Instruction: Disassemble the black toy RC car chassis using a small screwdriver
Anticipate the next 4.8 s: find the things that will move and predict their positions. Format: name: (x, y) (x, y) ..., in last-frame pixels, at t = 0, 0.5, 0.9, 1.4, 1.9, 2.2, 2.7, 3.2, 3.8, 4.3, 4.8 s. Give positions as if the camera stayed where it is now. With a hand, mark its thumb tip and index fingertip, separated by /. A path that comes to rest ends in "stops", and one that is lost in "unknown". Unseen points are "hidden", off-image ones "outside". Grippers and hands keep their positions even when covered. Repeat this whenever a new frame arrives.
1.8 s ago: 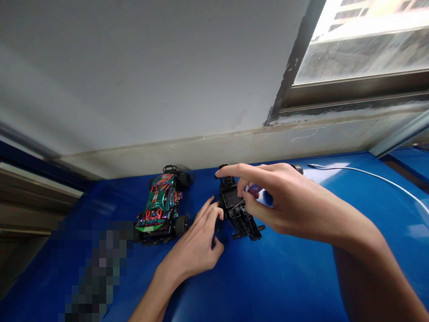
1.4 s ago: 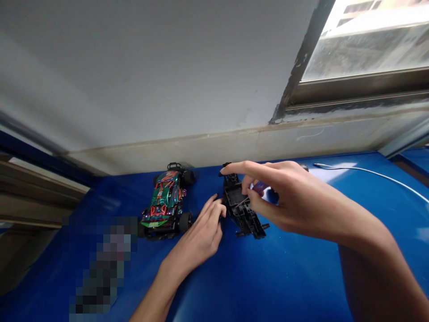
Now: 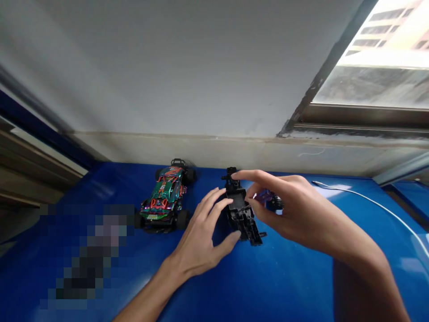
small screwdriver with clear red handle: (263, 197) (255, 200) (251, 206) hidden hidden hidden (250, 206) (247, 205) hidden hidden hidden
black RC car chassis: (241, 208) (240, 212) (238, 212) (235, 215) (233, 214) (233, 213) (235, 213) (237, 208) (239, 211) (239, 209) (239, 208)
left hand: (237, 233)/(233, 203) (245, 243)/(238, 205) (246, 244)/(238, 204) (246, 244)/(238, 203) (247, 244)/(240, 203) (247, 244)/(239, 203) (247, 245)/(239, 202) (244, 241)/(238, 203) stops
right hand: (257, 202)/(231, 178) (247, 201)/(225, 184) (243, 202)/(222, 187) (236, 201)/(224, 192) (244, 207)/(224, 190) (240, 204)/(233, 191) (240, 202)/(228, 184) (239, 205)/(229, 190) (241, 200)/(231, 185) (237, 201)/(231, 191) (243, 206)/(226, 180)

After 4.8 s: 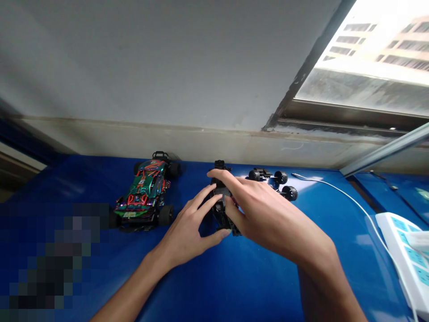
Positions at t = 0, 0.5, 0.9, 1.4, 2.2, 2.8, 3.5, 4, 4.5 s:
right hand: (228, 199)/(210, 173) (230, 200)/(210, 173) (230, 202)/(197, 176) (230, 199)/(195, 177) (222, 194)/(202, 175) (229, 195)/(200, 175) (222, 199)/(197, 180) (228, 201)/(204, 198) (227, 203)/(197, 184)

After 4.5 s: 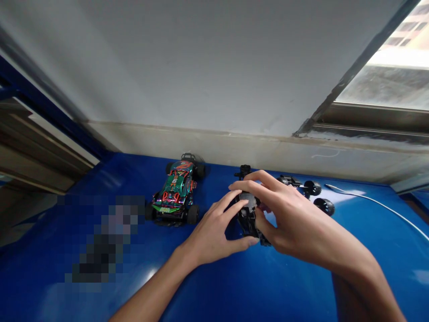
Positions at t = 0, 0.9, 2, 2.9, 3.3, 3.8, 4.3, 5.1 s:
small screwdriver with clear red handle: (263, 207) (264, 209) (248, 193) (264, 205) (280, 199) (279, 193) (289, 193) (333, 180)
left hand: (257, 244)/(249, 201) (258, 245)/(251, 201) (257, 244)/(250, 202) (254, 242)/(250, 201) (254, 243)/(248, 197) (238, 209)/(241, 205) (230, 214)/(234, 217) (228, 217)/(235, 213)
right hand: (258, 210)/(229, 187) (254, 206)/(231, 183) (252, 199)/(231, 178) (256, 203)/(232, 179) (267, 193)/(241, 167) (264, 186)/(244, 159) (271, 186)/(250, 162) (305, 177)/(296, 140)

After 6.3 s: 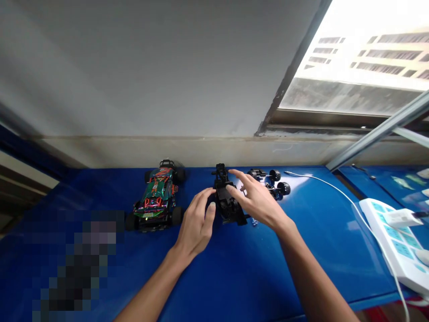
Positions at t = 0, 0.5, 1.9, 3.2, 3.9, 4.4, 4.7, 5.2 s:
small screwdriver with clear red handle: (254, 220) hidden (252, 211) stops
black RC car chassis: (227, 196) (237, 209) (252, 180) (254, 188) (233, 174) (282, 136) (253, 137) (264, 139)
left hand: (214, 204)/(218, 192) (219, 216)/(225, 199) (249, 200)/(239, 168) (271, 202)/(263, 195) (251, 182)/(241, 179) (189, 177)/(208, 169) (196, 170)/(216, 160) (198, 170)/(215, 161)
right hand: (231, 188)/(230, 173) (230, 214)/(230, 186) (253, 191)/(273, 155) (274, 171)/(258, 164) (246, 189)/(244, 175) (258, 180)/(262, 161) (257, 172)/(259, 152) (252, 177)/(250, 160)

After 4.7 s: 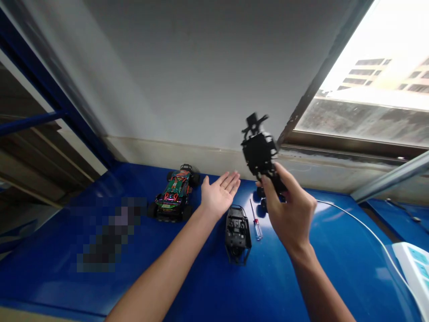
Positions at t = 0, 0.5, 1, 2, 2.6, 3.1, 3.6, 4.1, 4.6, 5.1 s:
black RC car chassis: (260, 154) (271, 157) (235, 176) (222, 181) stops
teal car body shell with black roll cage: (237, 235) (237, 235) (237, 235) (237, 235) (240, 238) (238, 235) (231, 208) (235, 214) (238, 211) (269, 205)
black plastic interior plate: (237, 231) (237, 231) (237, 231) (237, 231) (236, 228) (234, 233) (222, 209) (228, 216) (229, 211) (224, 210)
left hand: (209, 176)/(228, 170) (211, 176)/(227, 171) (213, 174)/(220, 172) (210, 192)/(216, 188) (241, 231)/(245, 216) (235, 249)/(248, 226) (231, 221)/(222, 188) (228, 221)/(227, 195) (229, 220)/(226, 191) (228, 217)/(222, 189)
right hand: (261, 185)/(265, 167) (257, 189)/(257, 173) (243, 186)/(244, 182) (230, 183)/(230, 175) (256, 202)/(250, 196) (255, 205)/(251, 198) (256, 202)/(245, 190) (237, 214)/(242, 192) (245, 205)/(243, 192) (282, 200)/(269, 191)

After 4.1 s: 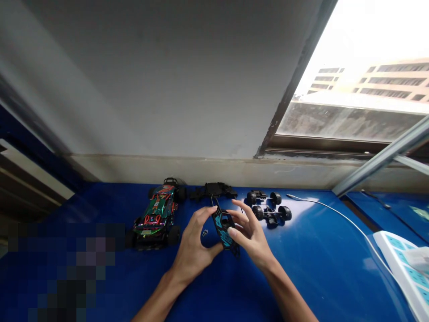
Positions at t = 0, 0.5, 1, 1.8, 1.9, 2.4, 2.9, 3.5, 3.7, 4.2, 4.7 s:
small screwdriver with clear red handle: (249, 235) (249, 235) (249, 235) hidden hidden hidden hidden (251, 211) (249, 214) (250, 214) (263, 234)
teal car body shell with black roll cage: (226, 229) (229, 226) (261, 214) (237, 217) (237, 218) (240, 219) (241, 219) (241, 224) stops
black plastic interior plate: (219, 233) (220, 226) (214, 226) (223, 252) (224, 252) (227, 251) (220, 230) (219, 230) (219, 229) (219, 226) (225, 229)
left hand: (220, 237)/(215, 210) (221, 236)/(214, 205) (218, 234)/(210, 203) (213, 260)/(222, 245) (213, 262)/(223, 247) (219, 264)/(229, 245) (212, 244)/(224, 230) (213, 243)/(223, 223) (213, 240)/(224, 223) (216, 238)/(223, 220) (232, 255)/(242, 228)
right hand: (228, 229)/(232, 203) (235, 219)/(233, 203) (272, 208)/(259, 199) (237, 218)/(239, 208) (235, 219)/(237, 209) (235, 223)/(238, 211) (236, 222)/(240, 211) (255, 210)/(249, 213) (245, 214)/(246, 215) (250, 211)/(252, 208) (258, 235)/(259, 229)

